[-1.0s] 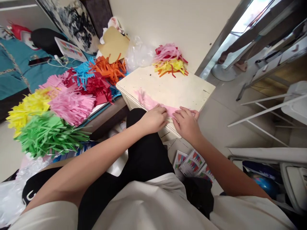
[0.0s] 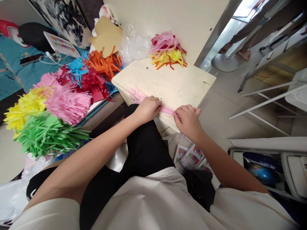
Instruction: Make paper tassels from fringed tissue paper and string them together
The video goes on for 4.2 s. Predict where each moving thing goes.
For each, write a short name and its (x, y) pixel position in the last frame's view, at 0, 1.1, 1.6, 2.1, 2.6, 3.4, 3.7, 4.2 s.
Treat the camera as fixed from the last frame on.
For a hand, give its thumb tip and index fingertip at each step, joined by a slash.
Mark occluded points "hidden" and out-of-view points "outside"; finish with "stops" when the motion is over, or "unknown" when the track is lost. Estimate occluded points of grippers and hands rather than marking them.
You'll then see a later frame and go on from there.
pink fringed tissue paper: (167, 111) (167, 110) (168, 109) (167, 109) (165, 99) (164, 99) (161, 98) (167, 101)
left hand: (159, 107)/(159, 111) (157, 105)/(158, 107) (158, 105)/(158, 105) (159, 107)/(164, 110) (166, 111)/(164, 100) (155, 106)/(158, 96) (144, 100)/(147, 97) (156, 101)/(158, 104)
right hand: (174, 113)/(174, 118) (176, 110)/(177, 116) (176, 110)/(177, 114) (175, 110)/(168, 112) (171, 107)/(165, 101) (173, 111)/(170, 100) (175, 106)/(168, 103) (174, 103)/(167, 102)

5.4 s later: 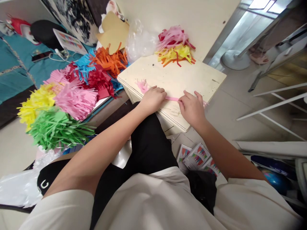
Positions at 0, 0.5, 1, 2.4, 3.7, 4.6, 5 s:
left hand: (163, 98)/(163, 101) (160, 95)/(160, 96) (161, 95)/(159, 96) (165, 103)/(169, 101) (164, 97)/(168, 100) (162, 97)/(167, 98) (161, 97)/(165, 98)
right hand: (181, 100)/(175, 102) (179, 96)/(179, 100) (179, 97)/(181, 102) (175, 106)/(170, 103) (177, 99)/(172, 100) (181, 99)/(177, 102) (182, 100)/(177, 101)

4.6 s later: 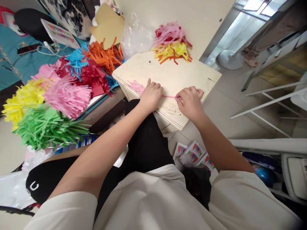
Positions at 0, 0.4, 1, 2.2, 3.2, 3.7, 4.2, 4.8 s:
pink fringed tissue paper: (169, 96) (169, 97) (169, 97) (168, 97) (171, 98) (174, 111) (157, 120) (56, 121)
left hand: (159, 94)/(164, 96) (157, 95)/(161, 96) (159, 94)/(160, 96) (162, 95)/(166, 96) (168, 109)/(169, 95) (169, 114)/(168, 116) (154, 123)/(154, 127) (10, 128)/(49, 115)
right hand: (177, 97)/(173, 100) (179, 98)/(173, 99) (177, 96)/(177, 101) (172, 101)/(169, 102) (172, 103)/(167, 103) (173, 117)/(173, 119) (157, 123)/(161, 126) (27, 117)/(62, 108)

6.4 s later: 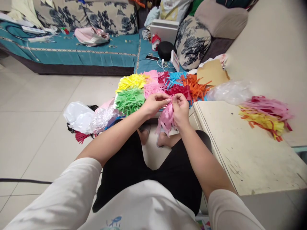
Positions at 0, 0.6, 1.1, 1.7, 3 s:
left hand: (177, 101)/(169, 100) (173, 106)/(168, 102) (175, 108)/(170, 105) (174, 108)/(170, 106) (174, 109)/(167, 107)
right hand: (172, 94)/(173, 99) (171, 97)/(171, 97) (172, 101)/(175, 100) (173, 103)/(178, 103) (174, 100)/(175, 103)

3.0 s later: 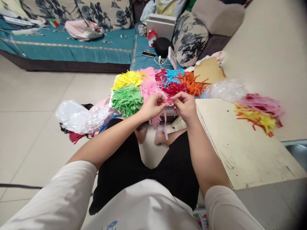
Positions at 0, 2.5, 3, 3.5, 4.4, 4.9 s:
pink fringed tissue paper: (162, 112) (150, 110) (151, 115) (150, 115) (154, 115) (158, 116)
left hand: (171, 106)/(164, 105) (161, 101)/(158, 102) (161, 107)/(157, 108) (161, 107)/(157, 107) (161, 105)/(159, 106) (161, 110)/(160, 108)

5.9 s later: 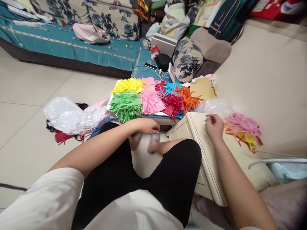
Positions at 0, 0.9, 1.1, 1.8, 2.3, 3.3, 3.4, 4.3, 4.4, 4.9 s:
yellow fringed tissue paper sheet: hidden (132, 83) (132, 84) (134, 83) (133, 83) (135, 82) (135, 81) (184, 96) (187, 109) (194, 137)
left hand: (156, 133)/(157, 134) (132, 89)/(135, 86) (134, 93)/(138, 88) (132, 83)/(135, 77) (130, 85)/(130, 73) (131, 81)/(133, 82) (133, 75)/(134, 75) (172, 84)/(171, 86) (178, 100)/(177, 100) (185, 132)/(178, 124)
right hand: (202, 115)/(200, 117) (158, 112)/(161, 116) (159, 111)/(163, 116) (159, 112)/(162, 116) (159, 112)/(162, 116) (159, 110)/(162, 115) (159, 110)/(162, 115) (188, 100)/(180, 99) (198, 109)/(186, 104) (200, 136)/(210, 127)

